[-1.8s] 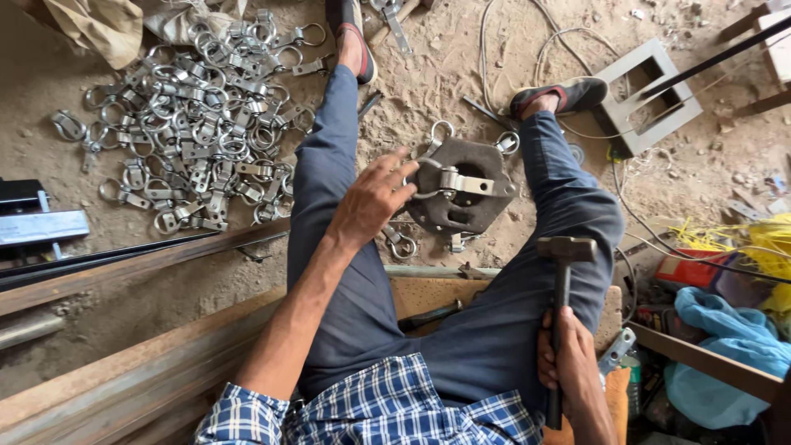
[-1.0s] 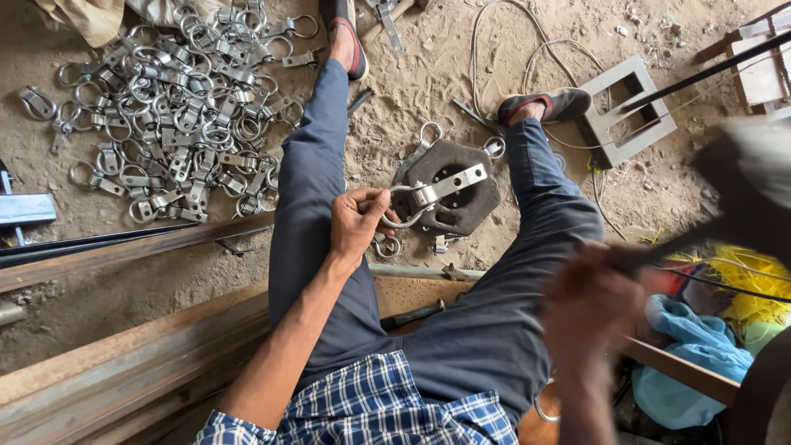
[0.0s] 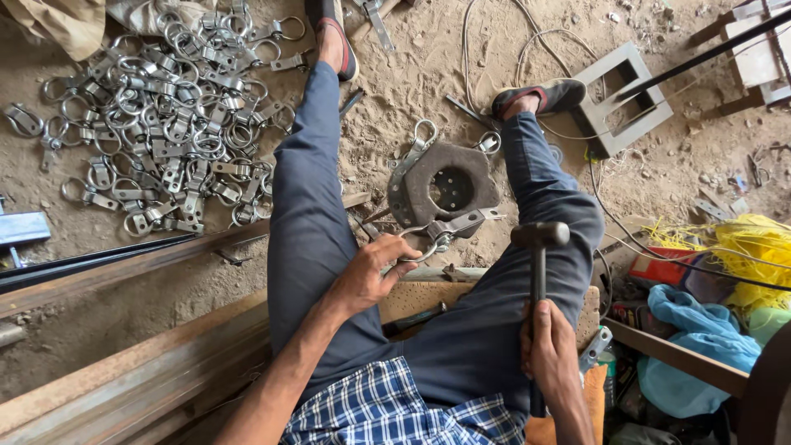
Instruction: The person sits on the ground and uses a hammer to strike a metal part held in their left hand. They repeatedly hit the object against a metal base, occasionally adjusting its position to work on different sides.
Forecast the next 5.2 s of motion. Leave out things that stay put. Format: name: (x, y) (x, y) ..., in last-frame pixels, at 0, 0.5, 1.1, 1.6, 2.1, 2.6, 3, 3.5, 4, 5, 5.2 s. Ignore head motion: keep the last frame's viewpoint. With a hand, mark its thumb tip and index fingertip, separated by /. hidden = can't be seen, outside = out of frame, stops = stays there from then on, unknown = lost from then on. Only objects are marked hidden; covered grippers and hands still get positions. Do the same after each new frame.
steel hammer: (539, 282) (538, 248) (523, 248) (520, 251) (531, 240) (543, 237) (507, 252) (510, 257) (503, 257) (492, 214) (506, 190)
metal ring clamp with flat strap: (441, 231) (443, 220) (435, 228) (427, 224) (430, 228) (427, 227) (430, 224) (406, 209) (409, 217) (420, 193) (426, 199)
left hand: (416, 268)/(418, 254) (392, 239)/(409, 241) (380, 253)/(400, 251) (374, 255)/(395, 254) (378, 262)/(396, 256) (391, 266)/(401, 260) (400, 265)/(405, 244) (374, 222)/(378, 235) (403, 233)/(404, 224) (418, 210)/(414, 221) (420, 214)/(414, 228)
right hand: (542, 301)/(523, 317) (533, 276)/(526, 298) (516, 282)/(510, 293) (512, 285)/(508, 298) (519, 281)/(515, 292) (525, 280)/(520, 296) (505, 286)/(497, 305) (513, 281)/(496, 293) (515, 275)/(496, 288) (499, 246)/(495, 258) (504, 226)/(502, 239)

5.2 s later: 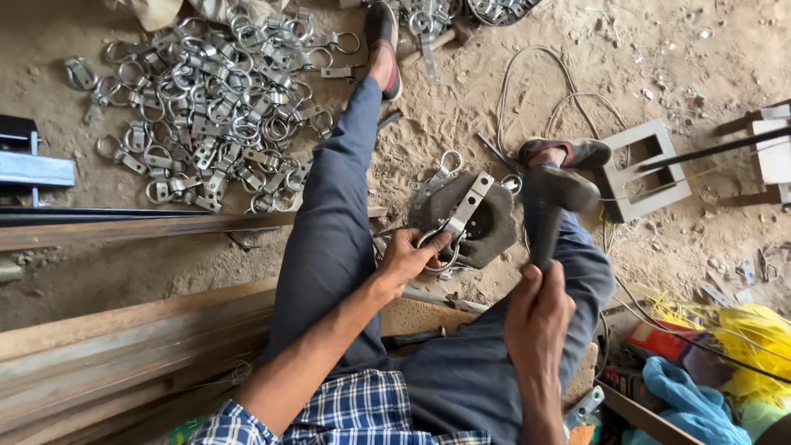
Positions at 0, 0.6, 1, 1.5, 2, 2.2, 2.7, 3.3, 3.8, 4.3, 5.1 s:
steel hammer: (549, 232) (519, 233) (529, 258) (486, 260) stops
metal ring clamp with flat strap: (455, 226) (457, 228) (459, 225) (426, 209) (420, 265) (437, 278) (449, 306) (466, 319) (482, 325) (479, 321) (489, 325)
left hand: (447, 239)/(436, 252) (450, 240)/(441, 252) (452, 237)/(440, 248) (426, 232)/(416, 222) (419, 273)/(420, 283) (432, 292)/(425, 294) (443, 319)/(424, 303) (457, 329)/(433, 316) (469, 343)/(449, 327) (472, 341)/(457, 327) (480, 352)/(462, 335)
right hand: (533, 267)/(527, 279) (510, 265)/(511, 265) (526, 281)/(510, 299) (492, 276)/(474, 284) (498, 276)/(531, 275) (505, 280)/(517, 272) (477, 307)/(474, 293) (487, 320)/(497, 320) (518, 297)/(510, 331) (504, 299)/(504, 326) (520, 309)/(517, 317)

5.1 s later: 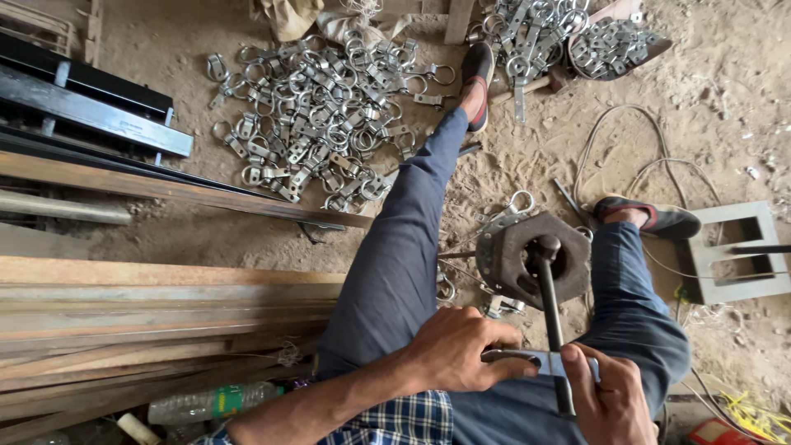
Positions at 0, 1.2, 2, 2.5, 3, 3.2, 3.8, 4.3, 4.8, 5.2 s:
steel hammer: (550, 300) (550, 300) (550, 300) (550, 300) (550, 300) (550, 300) (550, 300) (550, 300) (536, 301) (717, 333)
metal ring clamp with flat strap: (538, 361) (498, 343) (511, 327) (504, 304) (449, 289) (452, 285) (453, 283) (436, 274) (451, 258) (446, 252)
small flat metal offcut: hidden hidden (604, 354) (630, 370) outside outside outside hidden hidden hidden
left hand: (528, 381)/(508, 362) (494, 358)/(487, 333) (528, 347)/(509, 322) (518, 318)/(498, 300) (471, 258)/(463, 272) (475, 253)/(468, 268) (476, 262)/(477, 260) (446, 261)/(453, 269) (457, 254)/(452, 236) (443, 242)/(453, 239)
right hand: (574, 355)/(566, 364) (532, 339)/(531, 347) (606, 350)/(582, 357) (624, 363)/(621, 352) outside outside outside (528, 334)/(542, 330) (532, 346)/(554, 318) (692, 401)/(715, 375)

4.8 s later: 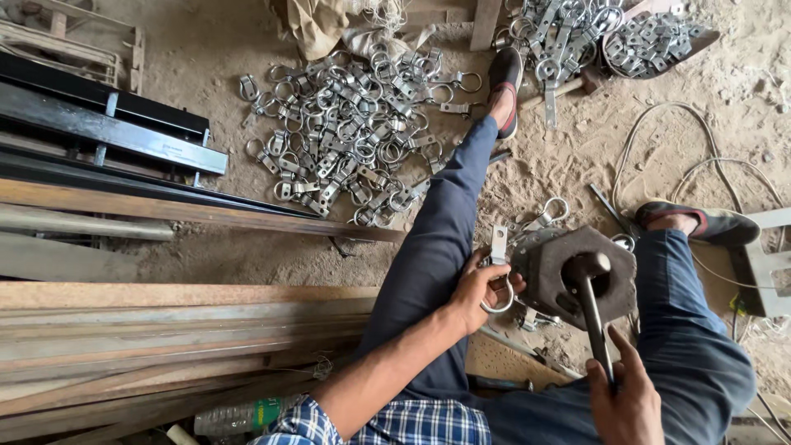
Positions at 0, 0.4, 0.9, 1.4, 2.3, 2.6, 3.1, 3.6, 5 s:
steel hammer: (593, 315) outside (673, 353) (675, 341) (603, 315) (641, 305) (569, 273) (576, 285) (602, 279)
metal ring clamp with flat strap: (497, 272) (492, 267) (493, 270) (505, 273) (509, 255) (510, 254) (512, 248) stops
left hand: (503, 268)/(497, 249) (489, 257)/(498, 252) (492, 256)/(498, 250) (514, 261)/(519, 246) (512, 262)/(512, 246) (513, 260)/(505, 242) (516, 251)/(511, 239) (515, 250)/(514, 240) (511, 251)/(508, 247)
right hand: (592, 363)/(614, 332) (788, 427)/outside (689, 400)/(699, 380) (660, 387)/(674, 363) (598, 374)/(625, 343) (611, 362)/(643, 333) (567, 336)/(579, 298) (577, 340)/(598, 308) (606, 343)/(616, 308)

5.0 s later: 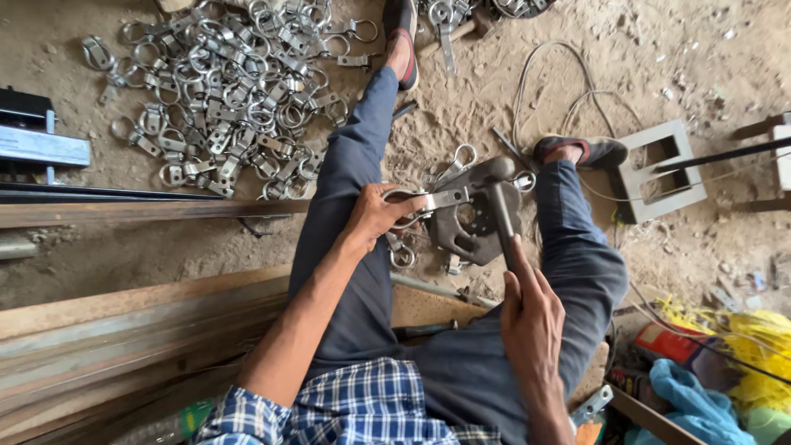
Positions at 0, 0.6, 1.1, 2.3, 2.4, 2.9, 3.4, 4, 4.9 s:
steel hammer: (501, 216) (490, 224) (475, 229) (658, 253) (621, 259) (555, 277) (560, 276) (560, 277) (559, 264)
metal ring clamp with flat strap: (425, 203) (425, 201) (421, 201) (426, 194) (428, 195) (406, 178) (410, 177) (413, 172) (432, 187)
left hand: (420, 204)/(418, 200) (423, 202)/(419, 198) (419, 200)/(417, 198) (421, 196)/(421, 190) (422, 196)/(422, 193) (390, 172)/(408, 173) (393, 171)/(410, 174) (399, 178)/(411, 177) (419, 211)/(420, 172)
right hand: (511, 277)/(517, 242) (498, 283)/(504, 250) (482, 284)/(491, 249) (623, 291)/(636, 268) (596, 294)/(600, 275) (559, 319)/(559, 293) (566, 311)/(561, 286) (567, 310)/(561, 284) (558, 308)/(560, 281)

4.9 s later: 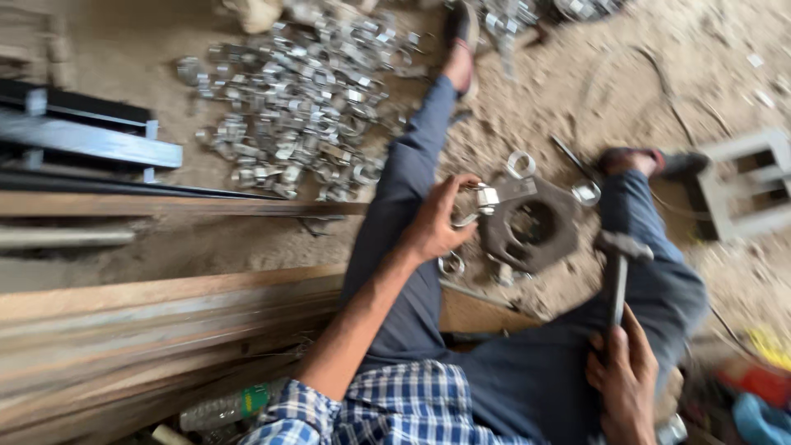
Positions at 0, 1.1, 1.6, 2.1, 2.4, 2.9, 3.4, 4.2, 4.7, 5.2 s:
steel hammer: (618, 287) (539, 235) (569, 230) (551, 237) (577, 231) (524, 233) (540, 239) (524, 245) (532, 242) (532, 238)
metal ring clamp with flat strap: (486, 198) (485, 208) (484, 207) (483, 209) (479, 206) (477, 210) (479, 205) (479, 203) (472, 194) (452, 183)
left hand: (470, 221)/(474, 182) (465, 228)/(480, 201) (465, 229)/(479, 201) (464, 232)/(476, 203) (462, 229)/(473, 200) (463, 229)/(471, 202) (463, 228)/(472, 200) (466, 228)/(473, 200) (461, 204)/(463, 176) (439, 199)/(448, 172)
right hand: (615, 333)/(619, 305) (538, 298)/(553, 258) (556, 292)/(580, 258) (544, 297)/(562, 260) (559, 293)/(582, 264) (523, 299)/(537, 260) (537, 307)/(553, 268) (524, 304)/(537, 266) (527, 297)/(542, 260) (526, 296)/(542, 260)

